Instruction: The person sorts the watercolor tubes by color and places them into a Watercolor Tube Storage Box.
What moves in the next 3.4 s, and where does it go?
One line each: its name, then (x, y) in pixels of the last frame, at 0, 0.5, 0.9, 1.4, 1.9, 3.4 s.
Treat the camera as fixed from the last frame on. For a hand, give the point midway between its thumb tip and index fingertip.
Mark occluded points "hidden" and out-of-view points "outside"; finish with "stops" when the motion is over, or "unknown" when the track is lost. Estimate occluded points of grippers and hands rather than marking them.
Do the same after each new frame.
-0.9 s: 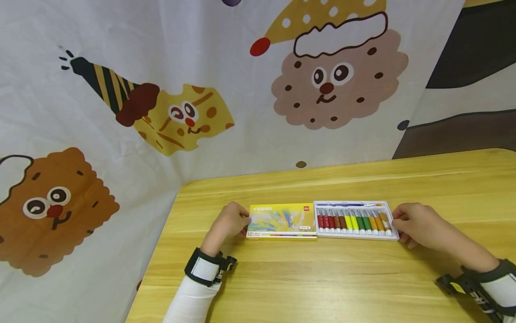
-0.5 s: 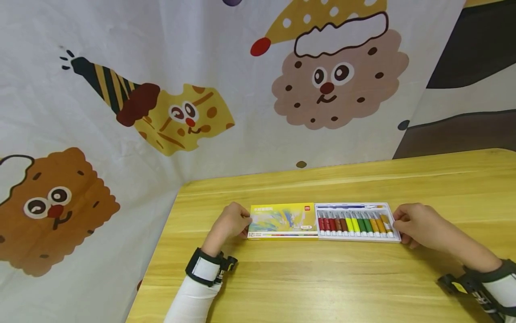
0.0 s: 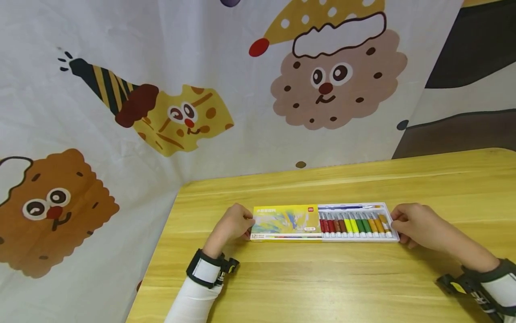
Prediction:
yellow watercolor box sleeve: (286, 223) (289, 223) (298, 227) (303, 228) (305, 227) (323, 233)
white tray of watercolor tubes: (357, 223) (357, 223) (355, 226) (356, 228) (356, 227) (364, 233)
left hand: (257, 223) (259, 224) (268, 228) (273, 230) (275, 232) (289, 242)
right hand: (394, 226) (394, 227) (387, 230) (383, 232) (380, 230) (369, 235)

